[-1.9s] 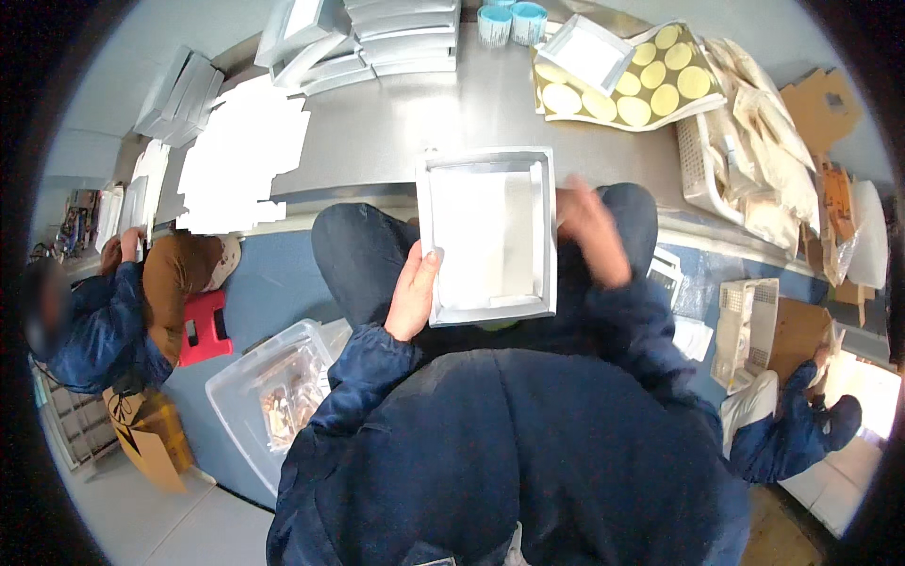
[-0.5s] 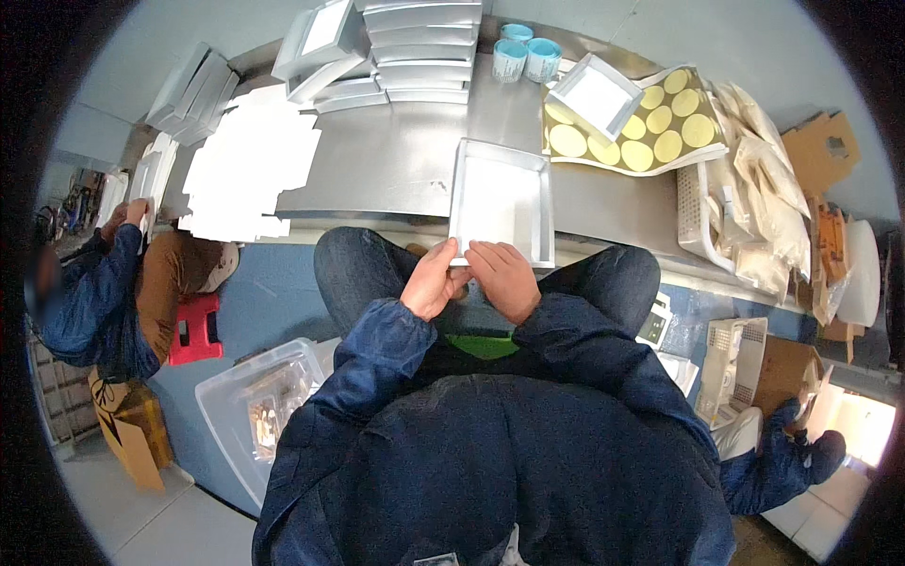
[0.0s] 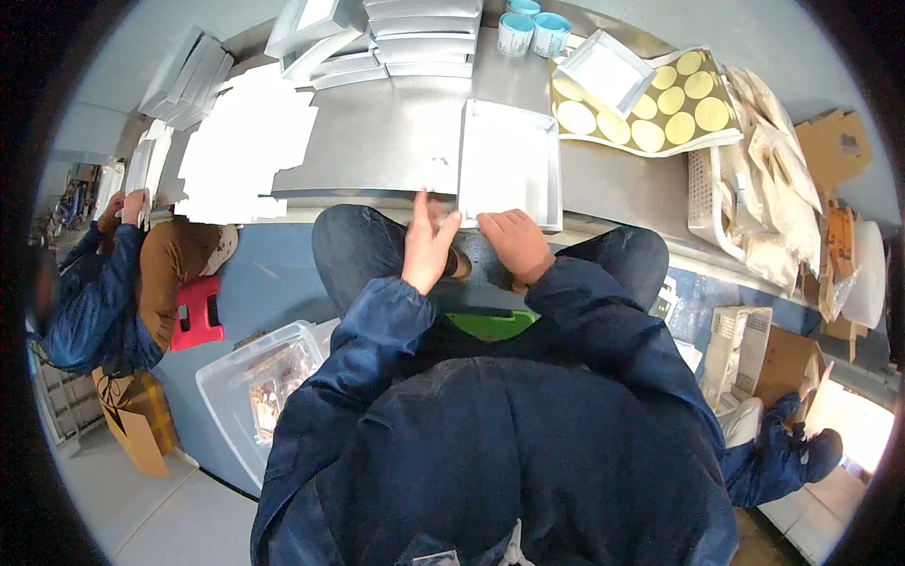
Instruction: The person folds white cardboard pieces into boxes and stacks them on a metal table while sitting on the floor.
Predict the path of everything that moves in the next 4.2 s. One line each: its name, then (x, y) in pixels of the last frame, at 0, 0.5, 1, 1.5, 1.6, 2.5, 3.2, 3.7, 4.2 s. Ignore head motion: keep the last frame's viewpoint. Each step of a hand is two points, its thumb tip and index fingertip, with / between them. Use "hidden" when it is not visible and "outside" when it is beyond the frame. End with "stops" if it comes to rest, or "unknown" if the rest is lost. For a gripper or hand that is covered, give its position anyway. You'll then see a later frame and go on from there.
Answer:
assembled silver-white cardboard box: (511, 164) (516, 152) (519, 146) (529, 147) (528, 147) (527, 145) (535, 145) (600, 72) (614, 60)
left hand: (457, 217)/(437, 196) (482, 224)/(494, 208) (480, 213)/(486, 201) (477, 204)/(482, 195) (486, 202)/(493, 193) (501, 206)/(510, 191) (529, 209)/(533, 173) (366, 222)/(359, 202) (383, 260)/(380, 244)
right hand: (488, 238)/(481, 219) (539, 219)/(531, 203) (541, 213)/(534, 200) (540, 213)/(536, 205) (537, 212)/(535, 205) (575, 224)/(578, 191) (577, 187)/(599, 172) (627, 122)/(626, 130) (568, 89)/(557, 82)

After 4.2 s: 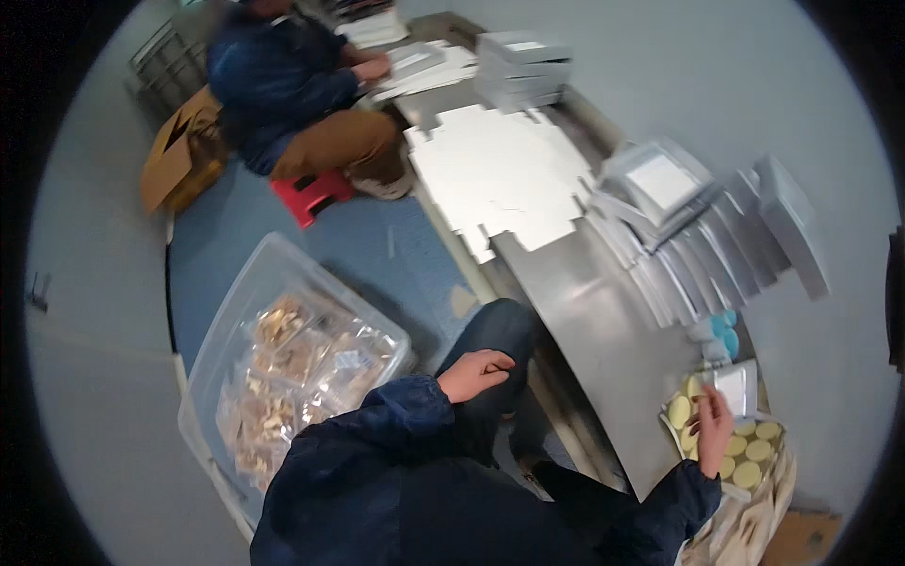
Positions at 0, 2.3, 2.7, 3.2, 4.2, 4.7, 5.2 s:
white die-cut cardboard box blank: (501, 173) (479, 302) (605, 378) (592, 394) (583, 397) stops
left hand: (505, 376)/(510, 362) (364, 409)/(432, 403) (543, 323)/(550, 340) (556, 358)/(568, 347) (580, 356)/(577, 348) (567, 372)/(560, 358) (580, 381)/(581, 371)
right hand: (702, 399)/(700, 388) (564, 373)/(532, 361) (658, 440)/(656, 426) (638, 440)/(641, 442) (629, 425)/(628, 429) (628, 428)/(626, 430) (622, 413)/(631, 415)

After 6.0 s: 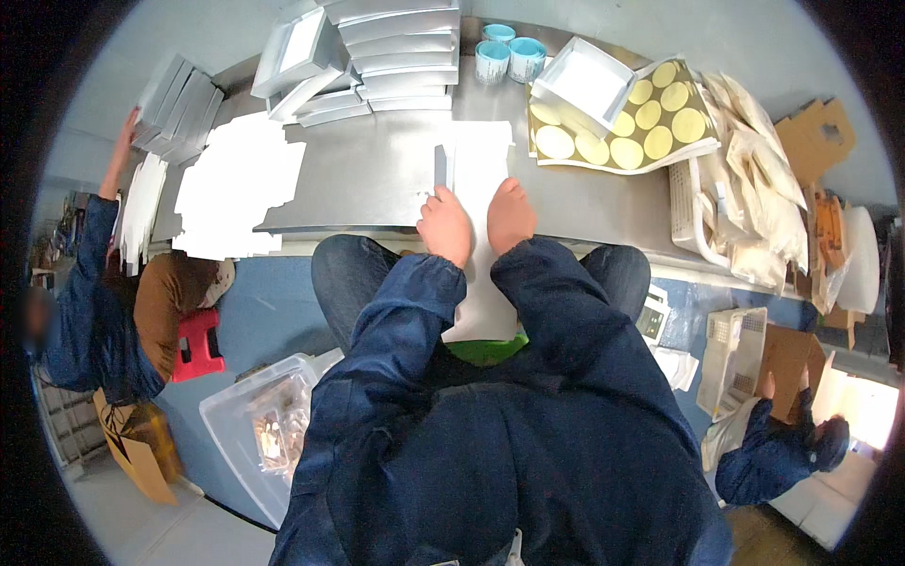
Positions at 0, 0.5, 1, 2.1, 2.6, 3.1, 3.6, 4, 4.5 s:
left hand: (445, 205)/(440, 200) (440, 212)/(437, 205) (422, 241)/(418, 242) (429, 232)/(425, 238) (424, 235)/(424, 233) (441, 253)/(435, 244) (451, 241)/(431, 213) (512, 192)/(505, 188) (511, 181)/(499, 180)
right hand: (505, 198)/(518, 185) (448, 170)/(435, 162) (440, 179)/(444, 180) (421, 199)/(418, 193) (571, 214)/(554, 228) (535, 225)/(544, 225) (520, 214)/(525, 212) (509, 210)/(521, 202) (516, 257)/(525, 252)

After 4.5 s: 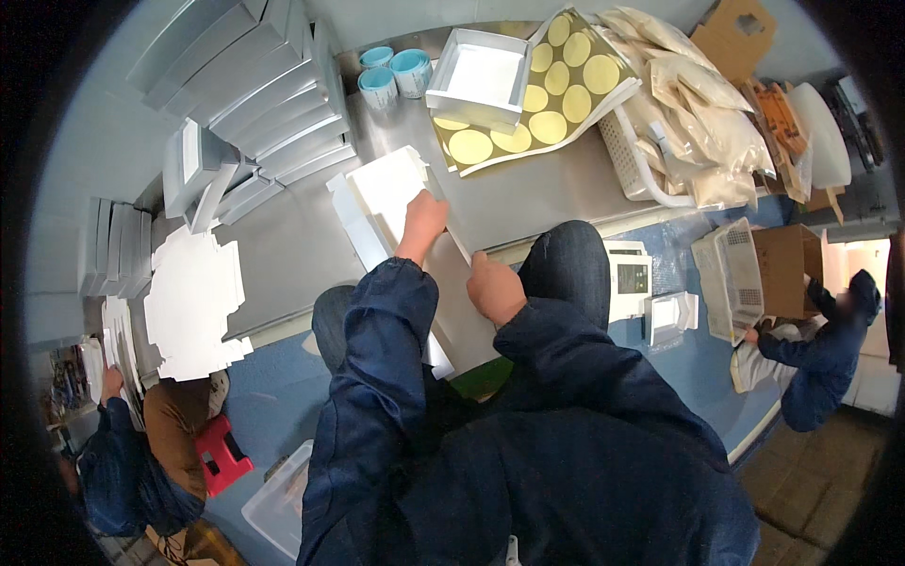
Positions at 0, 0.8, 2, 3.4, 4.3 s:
left hand: (444, 201)/(433, 204) (462, 229)/(466, 229) (456, 219)/(463, 212) (434, 211)/(438, 199) (392, 261)/(365, 253)
right hand: (476, 275)/(483, 267) (476, 254)/(478, 259) (477, 250)/(485, 258) (478, 239)/(487, 240) (472, 243)/(478, 246)

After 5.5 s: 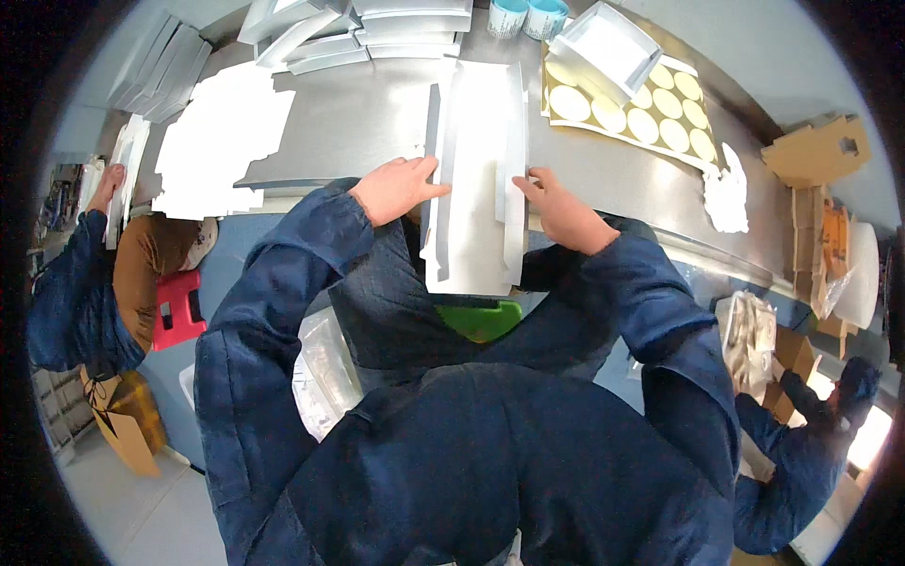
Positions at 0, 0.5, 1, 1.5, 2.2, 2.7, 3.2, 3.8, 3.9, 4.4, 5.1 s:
white die-cut cardboard box blank: (477, 175) (482, 163) (479, 167) (478, 178) (482, 163) (479, 165) (484, 159) (489, 152) (493, 152) (498, 146) (500, 139)
left hand: (421, 193)/(437, 183) (424, 175)/(427, 170) (414, 206)/(420, 202) (414, 244)/(415, 229) (421, 236)/(423, 228) (429, 238)/(430, 230) (451, 217)/(442, 216) (460, 201)/(455, 187) (457, 207)/(455, 189) (441, 205)/(453, 198) (435, 218)/(466, 198)
right hand: (538, 209)/(520, 183) (533, 203)/(532, 194) (531, 234)/(520, 223) (534, 252)/(530, 236) (529, 244)/(521, 229) (520, 243)/(517, 234) (504, 224)/(507, 222) (533, 214)/(525, 184) (547, 218)/(533, 187) (548, 227)/(533, 200) (544, 233)/(533, 198)

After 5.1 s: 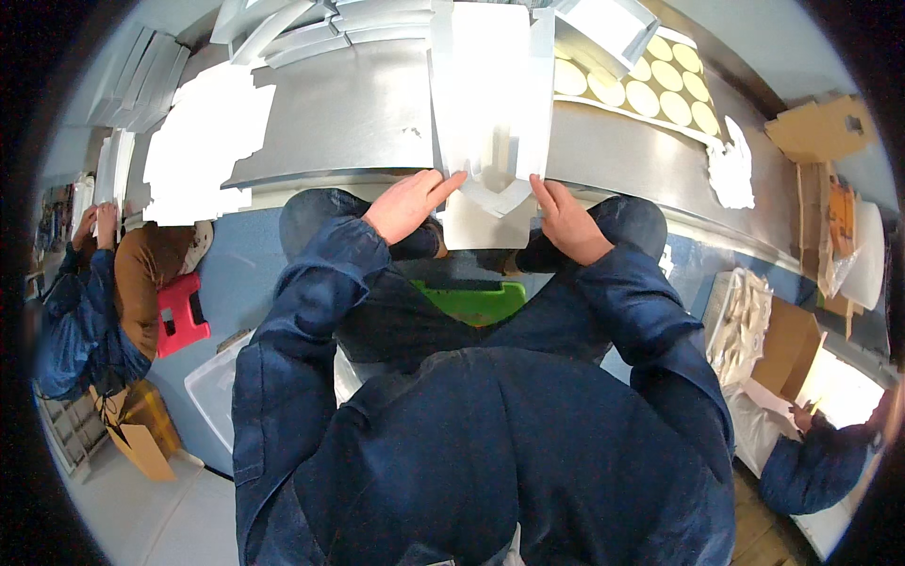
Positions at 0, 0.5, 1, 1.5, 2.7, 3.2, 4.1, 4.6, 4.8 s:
white die-cut cardboard box blank: (491, 116) (490, 121) (488, 118) (490, 101) (489, 100) (486, 112) (494, 113) (513, 122) (513, 125)
left hand: (427, 202)/(458, 180) (427, 199)/(458, 162) (432, 201)/(451, 169) (441, 178)/(433, 170) (462, 187)/(470, 174) (465, 194)/(471, 180) (492, 210)/(502, 201) (491, 219)/(500, 212) (493, 218)/(500, 212)
right hand: (543, 212)/(529, 176) (536, 219)/(534, 171) (542, 202)/(533, 167) (531, 186)/(539, 178) (522, 189)/(521, 173) (514, 192)/(518, 185) (540, 165)/(528, 162) (523, 185)/(523, 186) (526, 185)/(525, 185)

